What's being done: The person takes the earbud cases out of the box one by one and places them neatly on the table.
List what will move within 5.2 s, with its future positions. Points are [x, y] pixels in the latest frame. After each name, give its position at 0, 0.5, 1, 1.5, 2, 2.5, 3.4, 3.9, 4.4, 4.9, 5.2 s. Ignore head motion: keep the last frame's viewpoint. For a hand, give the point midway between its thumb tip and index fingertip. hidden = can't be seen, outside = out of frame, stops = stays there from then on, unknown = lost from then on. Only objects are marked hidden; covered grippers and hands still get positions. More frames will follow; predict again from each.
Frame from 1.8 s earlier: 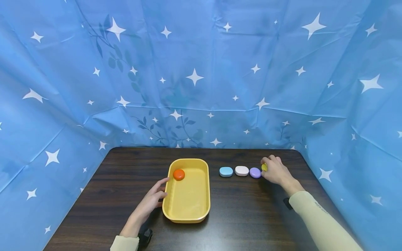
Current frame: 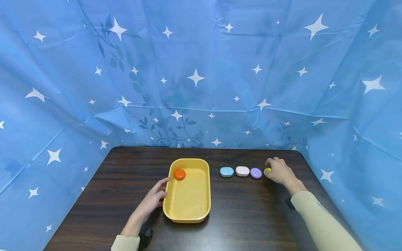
right hand: [270, 170] [267, 165] [260, 163] [249, 162] [240, 164] [230, 169] [215, 170] [206, 169] [200, 168] [196, 170] [195, 170]

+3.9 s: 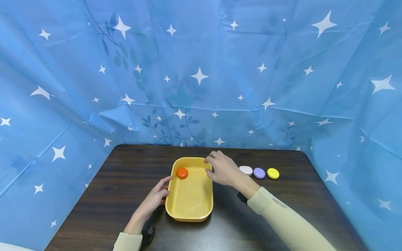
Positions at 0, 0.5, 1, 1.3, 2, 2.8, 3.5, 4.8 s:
right hand: [209, 168] [203, 168] [199, 169] [198, 169] [194, 171] [190, 173] [187, 175] [184, 184]

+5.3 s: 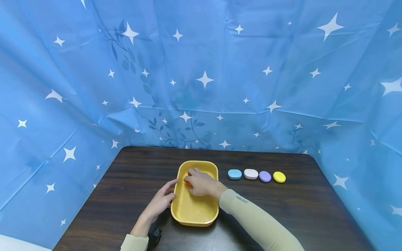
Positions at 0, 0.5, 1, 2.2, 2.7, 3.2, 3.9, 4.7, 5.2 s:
orange earbud case: [188, 183] [190, 185] [190, 185] [194, 181] [196, 180] [203, 178] [215, 173] [228, 172] [234, 172]
right hand: [190, 187] [192, 189] [193, 191] [194, 184] [196, 183] [203, 180] [216, 175] [228, 175] [234, 175]

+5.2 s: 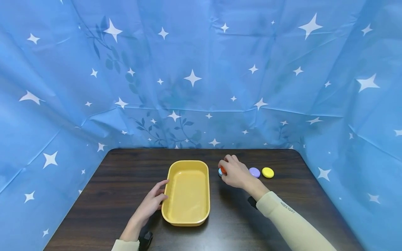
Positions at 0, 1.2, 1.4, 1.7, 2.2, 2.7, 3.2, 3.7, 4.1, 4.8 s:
orange earbud case: [224, 170] [241, 170] [245, 170] [249, 169] [255, 168] [262, 167] [268, 166] [274, 167] [276, 168] [277, 172]
right hand: [224, 173] [242, 173] [246, 172] [251, 171] [256, 170] [264, 167] [270, 168] [276, 168] [278, 170] [280, 174]

